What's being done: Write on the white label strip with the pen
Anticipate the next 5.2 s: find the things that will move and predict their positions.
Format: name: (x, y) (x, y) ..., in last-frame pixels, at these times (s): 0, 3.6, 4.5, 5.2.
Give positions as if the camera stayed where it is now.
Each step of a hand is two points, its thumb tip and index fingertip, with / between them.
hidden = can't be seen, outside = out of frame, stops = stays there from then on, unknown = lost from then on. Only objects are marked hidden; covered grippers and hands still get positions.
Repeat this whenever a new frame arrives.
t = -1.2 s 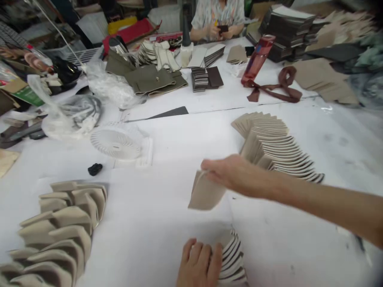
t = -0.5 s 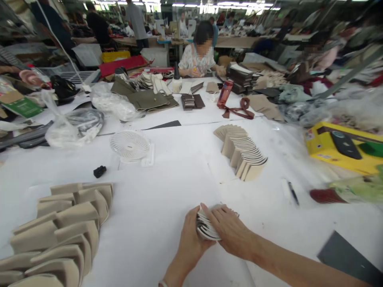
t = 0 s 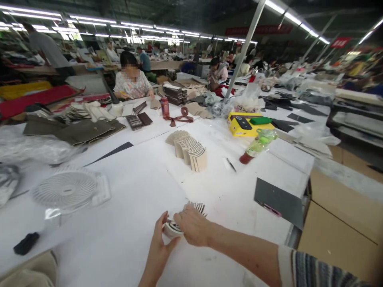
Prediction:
black pen: (231, 165) (231, 165) (227, 160) (233, 148)
left hand: (174, 236)/(165, 216) (214, 192)/(213, 186) (224, 165)/(227, 172) (229, 174)/(231, 173)
right hand: (185, 234)/(176, 224) (261, 193)/(259, 193) (224, 155)/(224, 162) (229, 146)/(228, 150)

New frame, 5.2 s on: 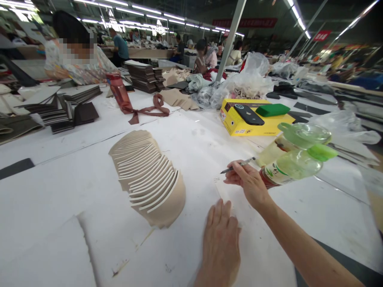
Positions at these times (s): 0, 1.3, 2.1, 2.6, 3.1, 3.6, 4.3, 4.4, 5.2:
black pen: (238, 165) (236, 180) (237, 181) (237, 181) (238, 181) (243, 184) (257, 197) (274, 202) (264, 211)
left hand: (232, 226)/(238, 223) (237, 230)/(237, 229) (237, 229)/(237, 230) (236, 229)/(237, 230) (236, 229)/(237, 229) (234, 228)/(238, 227) (220, 217)/(227, 216) (221, 217)/(227, 210) (224, 218)/(232, 211)
right hand: (231, 162)/(228, 167) (222, 179)/(225, 183) (222, 179)/(226, 184) (222, 179)/(226, 184) (223, 179)/(227, 184) (232, 175)/(228, 173) (241, 182)/(234, 176) (253, 188)/(248, 188) (255, 200)/(255, 213)

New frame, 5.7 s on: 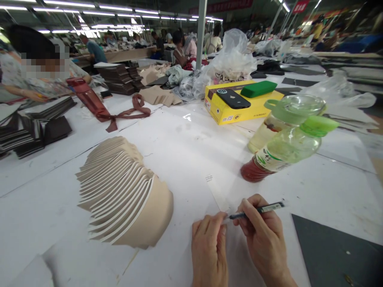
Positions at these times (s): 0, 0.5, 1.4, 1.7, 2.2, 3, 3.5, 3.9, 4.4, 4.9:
black pen: (257, 210) (241, 211) (237, 212) (238, 213) (237, 212) (241, 217) (237, 213) stops
left hand: (220, 226)/(227, 215) (216, 225)/(224, 217) (216, 230)/(223, 219) (217, 231)/(222, 218) (218, 231)/(223, 219) (222, 231)/(224, 221) (220, 232)/(227, 225) (222, 232)/(229, 227) (218, 230)/(224, 223) (219, 231)/(228, 236)
right hand: (243, 199)/(247, 211) (230, 204)/(232, 215) (228, 205)/(231, 220) (228, 207)/(232, 222) (226, 204)/(228, 220) (226, 208)/(230, 225) (236, 204)/(231, 218) (229, 206)/(225, 217) (230, 202)/(231, 220) (226, 203)/(230, 218)

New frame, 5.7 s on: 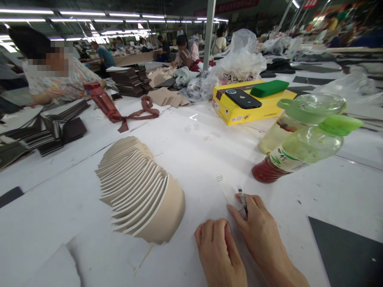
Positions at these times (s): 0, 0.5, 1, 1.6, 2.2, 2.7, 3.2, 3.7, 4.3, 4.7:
black pen: (244, 206) (237, 196) (247, 244) outside hidden hidden hidden hidden hidden hidden
white label strip: (227, 192) (228, 192) (228, 232) outside hidden hidden hidden hidden hidden hidden
left hand: (221, 228)/(232, 227) (221, 228)/(228, 219) (219, 233)/(229, 230) outside unknown

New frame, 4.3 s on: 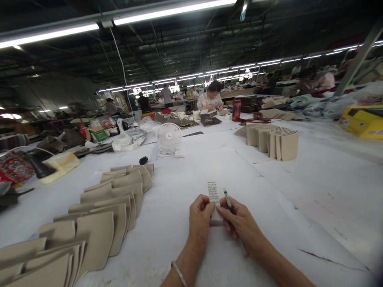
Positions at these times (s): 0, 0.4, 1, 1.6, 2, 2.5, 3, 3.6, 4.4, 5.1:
white label strip: (214, 199) (212, 200) (211, 201) (213, 200) (213, 200) (214, 201) (219, 204) (221, 205) (221, 207) (223, 208)
left hand: (215, 203)/(215, 205) (217, 202)/(215, 204) (216, 203)/(215, 205) (214, 201)/(216, 204) (212, 201)/(215, 204) (213, 201)/(217, 206) (218, 204)/(221, 210) (219, 205)/(222, 211) (218, 204)/(220, 212) (220, 204)/(223, 214)
right hand: (216, 204)/(218, 209) (215, 205)/(217, 208) (214, 206)/(216, 210) (215, 205)/(217, 209) (215, 205)/(217, 209) (219, 201)/(219, 204) (220, 201)/(223, 205) (220, 201)/(225, 206) stops

